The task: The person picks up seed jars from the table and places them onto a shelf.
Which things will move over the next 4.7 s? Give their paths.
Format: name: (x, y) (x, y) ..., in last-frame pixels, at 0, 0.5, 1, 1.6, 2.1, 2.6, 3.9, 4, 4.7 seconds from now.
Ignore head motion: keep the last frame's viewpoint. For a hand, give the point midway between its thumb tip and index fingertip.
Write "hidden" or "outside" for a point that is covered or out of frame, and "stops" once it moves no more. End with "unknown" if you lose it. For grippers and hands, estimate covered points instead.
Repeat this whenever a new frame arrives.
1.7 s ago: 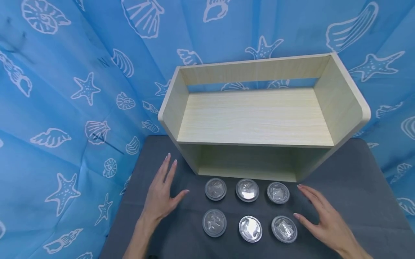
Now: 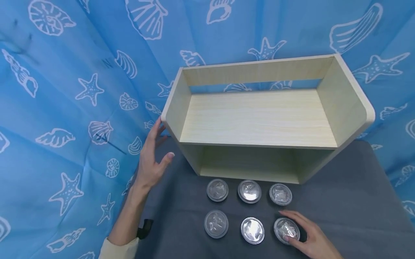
clear plastic seed jar with lid: (286, 230) (287, 231) (287, 231) (287, 227) (288, 210) (284, 197) (257, 168) (255, 167) (237, 150)
left hand: (171, 136) (170, 121) (171, 114) (172, 107) (171, 106) stops
right hand: (285, 225) (285, 229) (286, 230) (287, 225) (290, 209) (285, 196) (258, 166) (257, 165) (236, 150)

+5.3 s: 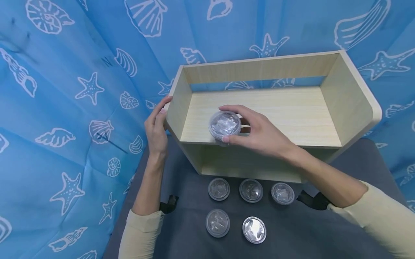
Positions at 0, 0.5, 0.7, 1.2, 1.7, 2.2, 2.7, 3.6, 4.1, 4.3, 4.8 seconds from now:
clear plastic seed jar with lid: (225, 128) (215, 113) (212, 110) (209, 106) (204, 107) stops
right hand: (225, 124) (217, 110) (213, 106) (212, 101) (207, 101) (207, 99) (207, 100) (218, 99) (234, 104) (243, 107) (267, 114)

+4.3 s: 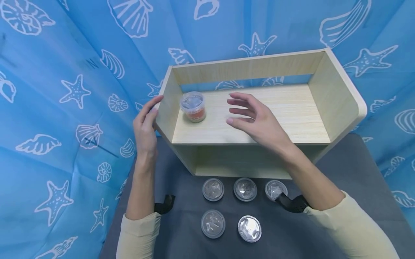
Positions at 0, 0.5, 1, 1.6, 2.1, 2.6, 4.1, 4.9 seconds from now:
right hand: (233, 107) (256, 113) (274, 130) (285, 151) (286, 167) (284, 178) (278, 187) (277, 187)

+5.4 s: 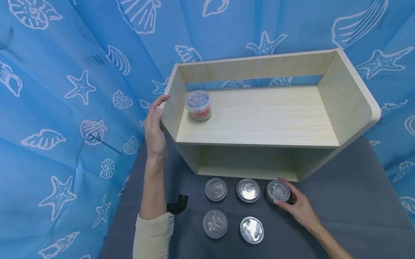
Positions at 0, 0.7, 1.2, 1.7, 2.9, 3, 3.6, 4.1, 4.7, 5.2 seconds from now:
clear plastic seed jar with lid: (278, 192) (281, 187) (279, 182) (277, 177) (268, 162) (268, 159) (265, 136) (262, 119) (256, 106) (247, 103)
right hand: (281, 188) (284, 183) (282, 178) (279, 173) (270, 161) (270, 158) (267, 134) (262, 114) (257, 99) (250, 96)

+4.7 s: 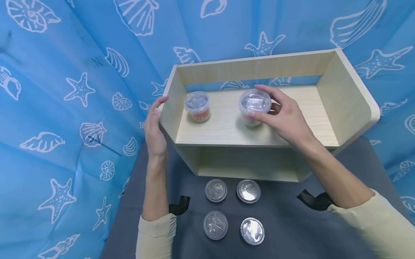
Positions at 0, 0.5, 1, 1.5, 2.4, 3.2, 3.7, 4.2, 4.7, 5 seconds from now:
clear plastic seed jar with lid: (254, 107) (246, 104) stops
right hand: (256, 100) (249, 97) (246, 97) (247, 97) (260, 105) (269, 135) (265, 163) (263, 183) (260, 196) (258, 205)

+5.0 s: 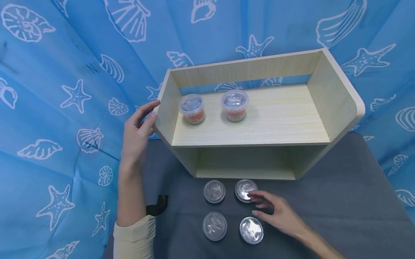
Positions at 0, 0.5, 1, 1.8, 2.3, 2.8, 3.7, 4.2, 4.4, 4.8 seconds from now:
clear plastic seed jar with lid: (251, 230) (251, 230) (251, 230) (252, 227) (255, 214) (258, 196) (267, 170) (279, 153) (282, 143) (284, 128)
right hand: (255, 203) (256, 218) (253, 230) (252, 227) (256, 214) (259, 196) (268, 170) (281, 153) (283, 145) (284, 127)

